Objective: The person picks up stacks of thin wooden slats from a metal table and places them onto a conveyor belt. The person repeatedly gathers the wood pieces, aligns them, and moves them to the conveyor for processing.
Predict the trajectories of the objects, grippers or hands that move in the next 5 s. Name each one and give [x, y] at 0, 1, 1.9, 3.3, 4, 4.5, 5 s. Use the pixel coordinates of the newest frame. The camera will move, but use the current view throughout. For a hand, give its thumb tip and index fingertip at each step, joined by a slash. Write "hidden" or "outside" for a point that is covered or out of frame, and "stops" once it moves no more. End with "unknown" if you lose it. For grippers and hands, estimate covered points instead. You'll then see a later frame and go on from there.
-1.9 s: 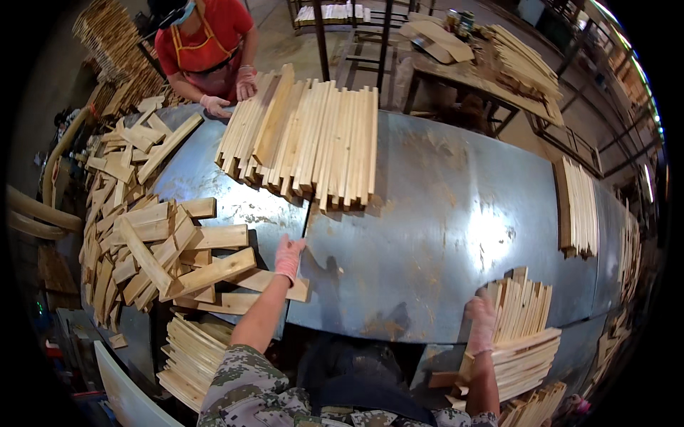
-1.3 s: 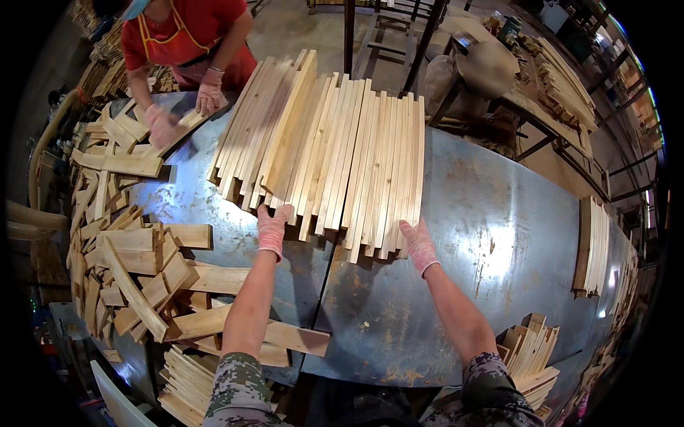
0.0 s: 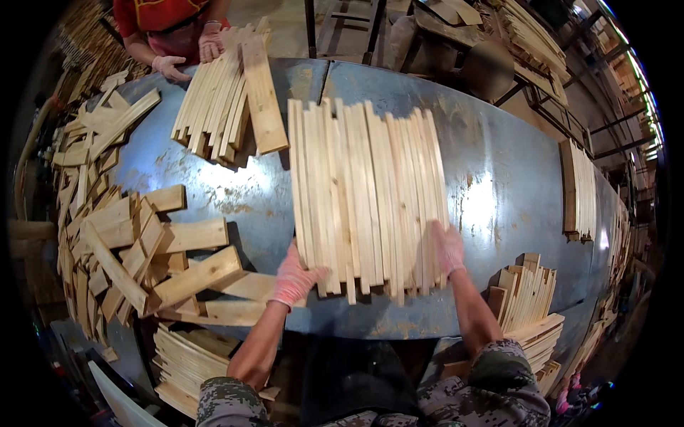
wide bundle of pale wooden slats: [369, 197] [391, 295] [282, 374] outside outside hidden hidden
left hand: [329, 269]/[305, 239] [337, 314]/[324, 294] outside outside unknown
right hand: [436, 223]/[444, 230] [455, 284]/[451, 290] [379, 343]/[373, 332] outside unknown

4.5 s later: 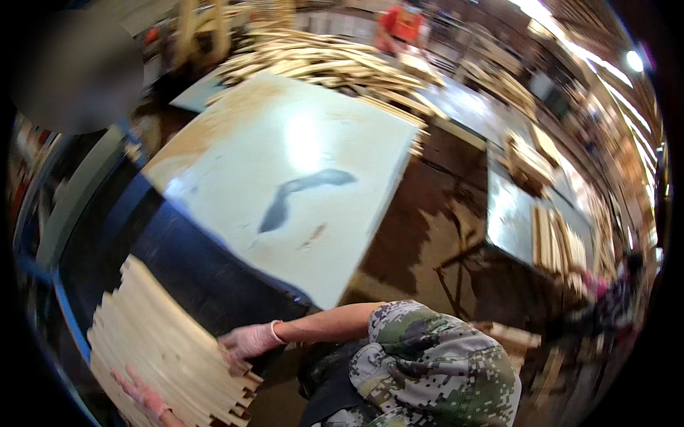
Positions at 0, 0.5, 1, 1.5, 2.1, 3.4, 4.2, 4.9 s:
small bunch of brownish wooden slats: hidden [563, 240] [563, 240] [563, 240] [565, 240] [570, 244] [515, 371] [488, 381]
left hand: [128, 369]/[118, 367] [368, 246]/[367, 235] [367, 285]/[358, 287] [433, 220]/[430, 222] [462, 230]/[459, 235] [475, 237]/[474, 234] [496, 241]/[490, 242] [501, 263]/[493, 264]
right hand: [229, 360]/[231, 358] [405, 307]/[401, 309] [454, 284]/[448, 284] [494, 261]/[489, 268] [553, 247]/[563, 244] [563, 252]/[564, 251] [500, 372]/[495, 391] [475, 377]/[470, 389]

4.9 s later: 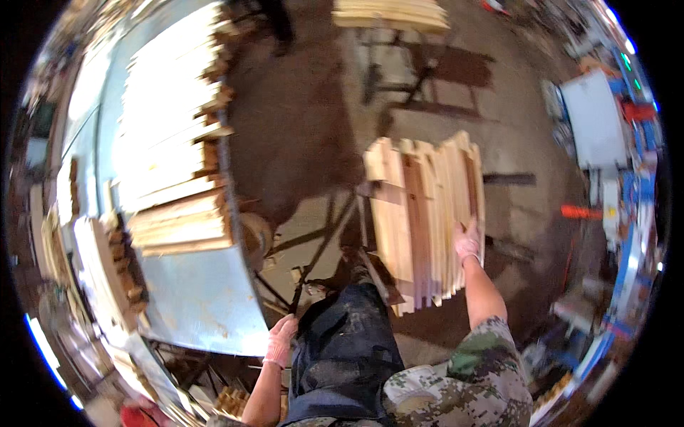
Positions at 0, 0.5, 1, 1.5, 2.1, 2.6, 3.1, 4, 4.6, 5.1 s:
small bunch of brownish wooden slats: [466, 203] [446, 211] hidden hidden hidden hidden hidden hidden hidden hidden
wide bundle of pale and tan wooden slats: [176, 208] [176, 208] [173, 194] [167, 220] [169, 226] [189, 267] [212, 403] outside outside outside
left hand: [290, 322]/[293, 316] [243, 299]/[245, 295] [196, 250]/[205, 246] [177, 284]/[183, 286] [168, 272]/[179, 266] [203, 312]/[213, 301] outside/[252, 418] outside outside outside
right hand: [459, 223]/[474, 216] [323, 159]/[328, 136] [225, 89]/[236, 71] [228, 181]/[231, 172] [175, 165]/[181, 160] [194, 197]/[199, 195] [161, 343]/[163, 338] outside outside outside

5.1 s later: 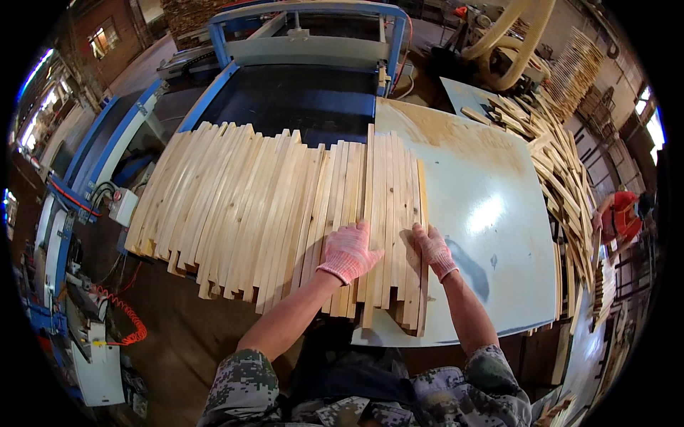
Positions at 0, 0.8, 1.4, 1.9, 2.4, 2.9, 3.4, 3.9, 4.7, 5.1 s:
wide bundle of pale wooden slats: [235, 208] [235, 208] [238, 209] [238, 205] [287, 94] [287, 94] [287, 94] [287, 94] [287, 94] hidden
wide bundle of pale and tan wooden slats: [353, 230] [337, 231] [328, 231] [346, 228] [354, 101] [354, 101] [354, 101] [354, 101] [354, 101] hidden
narrow bundle of pale wooden slats: [398, 230] [429, 250] [431, 248] [431, 248] [431, 248] [431, 248] [431, 248] [431, 248] [427, 244] [437, 245]
left hand: [379, 251]/[361, 232] [412, 266]/[399, 247] [157, 223]/[141, 209] [132, 211]/[115, 200] [204, 312]/[215, 309] [232, 333]/[239, 338] [248, 319]/[249, 325] [244, 323]/[245, 326] [391, 268]/[380, 242] [404, 270]/[398, 247]
right hand: [414, 227]/[415, 227] [449, 255]/[452, 246] [366, 241]/[390, 219] [378, 238]/[382, 232] [385, 232]/[379, 231] [369, 253]/[377, 242] [362, 255]/[372, 243] [349, 261]/[361, 248] [452, 316]/[470, 324] [427, 327]/[456, 331]

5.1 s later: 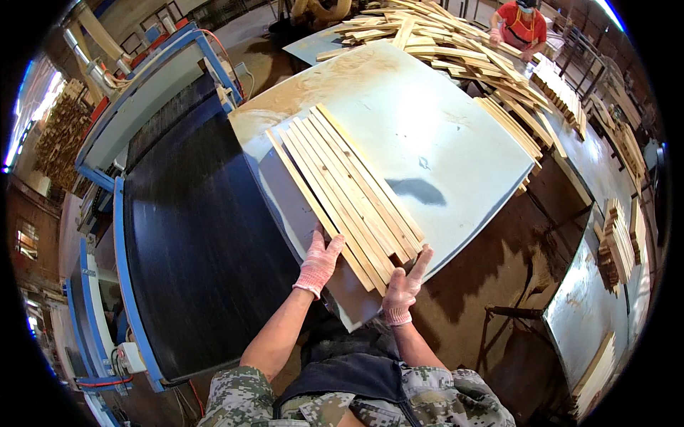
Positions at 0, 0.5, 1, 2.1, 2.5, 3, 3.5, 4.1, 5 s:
narrow bundle of pale wooden slats: [344, 197] [348, 189] [207, 267] [152, 312] stops
left hand: [342, 238]/[326, 220] [355, 247]/[326, 225] [223, 319]/[194, 303] [214, 352]/[213, 333] [437, 341]/[441, 326] [510, 269]/[505, 261] [562, 220]/[557, 215] [577, 174]/[570, 174] [548, 100]/[535, 92]
right hand: [399, 272]/[434, 252] [366, 173]/[375, 177] [219, 276]/[226, 264] [307, 371]/[313, 364] [446, 340]/[447, 336] [496, 298]/[494, 303] [540, 261]/[539, 266] [576, 189]/[574, 195] [569, 128]/[574, 131]

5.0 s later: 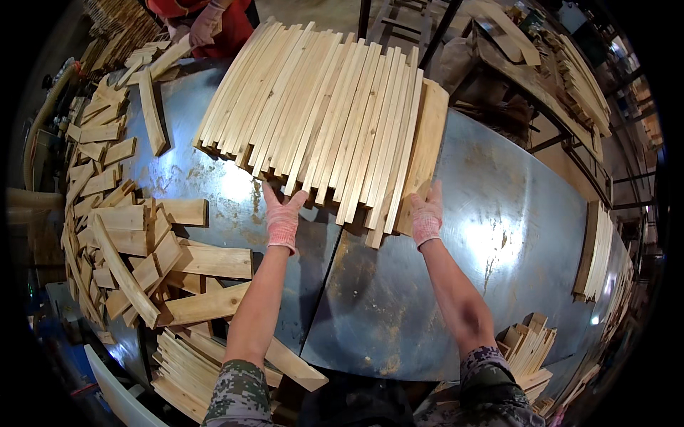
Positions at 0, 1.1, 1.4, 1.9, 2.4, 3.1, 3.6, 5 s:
wide bundle of pale wooden slats: [358, 130] [375, 137] [373, 141] [421, 227] [440, 302] [396, 332] outside outside
left hand: [302, 194]/[263, 183] [306, 218]/[291, 210] [318, 164]/[301, 151] [370, 270]/[349, 239] [374, 307]/[359, 285] [368, 384]/[344, 347] unknown
right hand: [413, 194]/[436, 182] [435, 179]/[440, 182] [445, 154]/[449, 162] [474, 262]/[472, 264] [485, 289]/[478, 300] [485, 286]/[473, 278] outside outside

